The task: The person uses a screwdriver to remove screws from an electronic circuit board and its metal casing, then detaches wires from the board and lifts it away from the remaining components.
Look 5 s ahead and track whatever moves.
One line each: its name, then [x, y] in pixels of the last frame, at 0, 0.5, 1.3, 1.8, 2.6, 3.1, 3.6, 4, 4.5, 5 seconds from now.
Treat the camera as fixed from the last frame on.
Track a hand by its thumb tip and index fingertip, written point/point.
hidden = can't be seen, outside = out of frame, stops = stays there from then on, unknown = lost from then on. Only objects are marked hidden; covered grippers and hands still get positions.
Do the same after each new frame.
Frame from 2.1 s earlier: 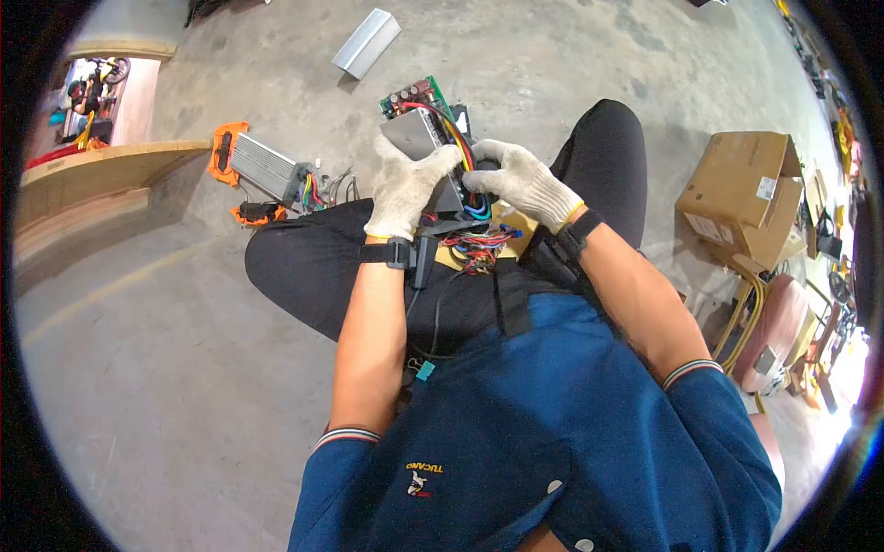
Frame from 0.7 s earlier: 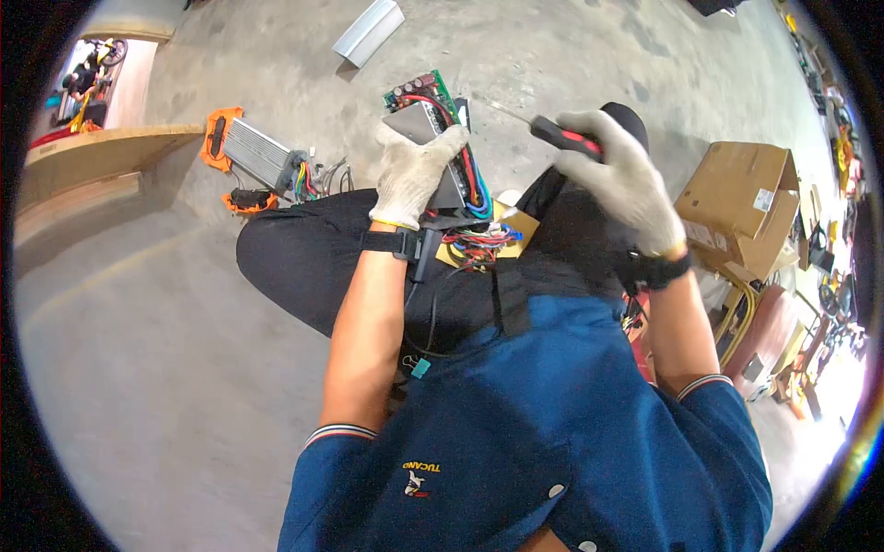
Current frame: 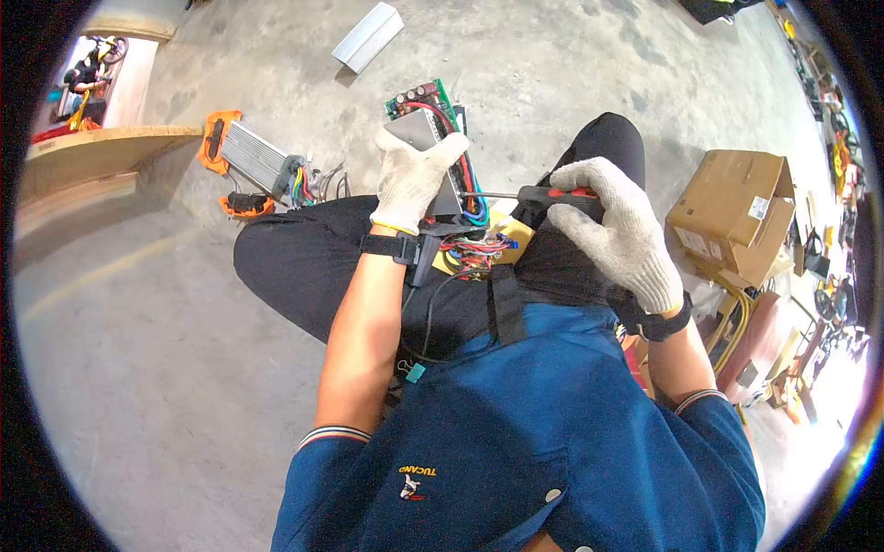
red and black screwdriver: [544, 197] [540, 200] [539, 193] [537, 181] [538, 171] [540, 171] [540, 169] [532, 174] stops
right hand: [556, 213]/[561, 184] [552, 212]/[559, 186] [563, 187]/[571, 165] [555, 178]/[561, 151] [561, 165]/[559, 136] [552, 162]/[555, 135] [556, 163]/[559, 147] [552, 164]/[553, 149] [552, 169]/[552, 140] [546, 174]/[545, 151]

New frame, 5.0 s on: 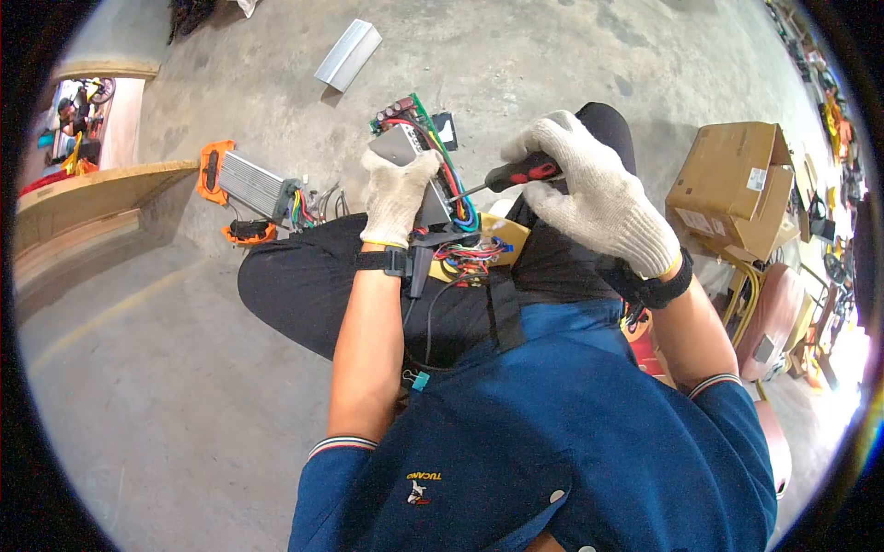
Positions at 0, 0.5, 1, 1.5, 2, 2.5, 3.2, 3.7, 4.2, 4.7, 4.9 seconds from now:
green circuit board with metal casing and colored wires: [425, 166] [425, 165] [424, 165] [424, 166] [419, 166] [416, 177] [416, 176] [420, 172] [418, 172] [412, 161] [408, 160]
red and black screwdriver: [508, 175] [498, 184] [495, 185] [515, 182] [543, 128] [521, 133] [505, 138] [534, 131] [566, 131] [562, 185] [541, 192]
left hand: [434, 152]/[403, 147] [429, 155]/[401, 148] [432, 150]/[411, 146] [429, 151]/[405, 149] [417, 156]/[400, 133] [410, 179]/[407, 129] [411, 177]/[412, 136] [412, 171]/[415, 137] [411, 162]/[413, 140] [412, 146]/[404, 151] [406, 143]/[391, 146]
right hand: [521, 176]/[519, 153] [520, 181]/[517, 155] [507, 195]/[502, 166] [541, 191]/[531, 157] [564, 124]/[573, 106] [536, 130]/[546, 119] [520, 138]/[532, 123] [551, 129]/[563, 119] [590, 130]/[590, 119] [589, 188]/[586, 168] [565, 200]/[568, 170]

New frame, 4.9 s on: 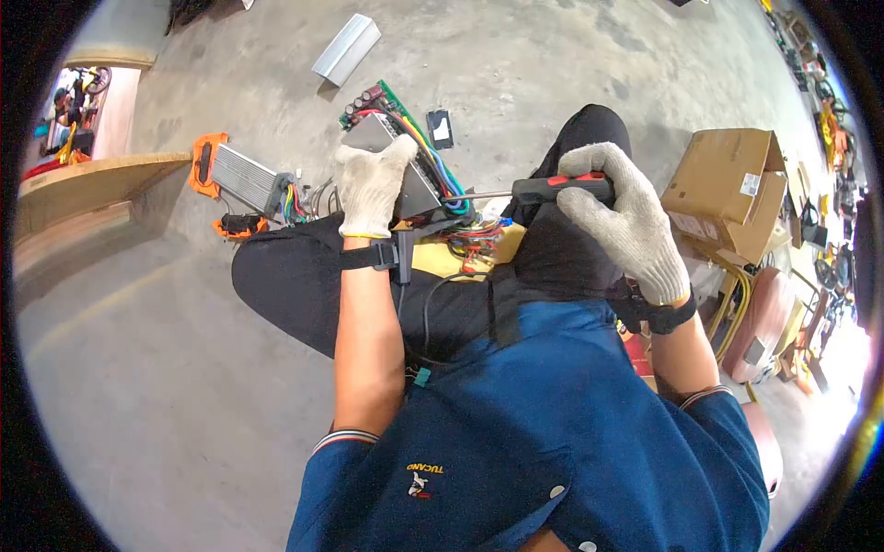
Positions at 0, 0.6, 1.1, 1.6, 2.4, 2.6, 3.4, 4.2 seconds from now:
red and black screwdriver: [541, 189] [514, 185] [503, 188] [502, 179] [507, 169] stops
left hand: [405, 138]/[389, 141] [412, 140]/[365, 153] [418, 140]/[376, 145] [411, 142]/[389, 141] [413, 143]/[389, 142] [411, 145]/[380, 144] [415, 144]/[377, 149] [405, 145]/[387, 145]
right hand: [566, 198]/[569, 169] [528, 196]/[533, 168] [513, 195]/[521, 169] [513, 167]/[522, 153] [532, 152]/[536, 137] [518, 164]/[519, 139] [517, 159]/[522, 135] [522, 154]/[524, 128]

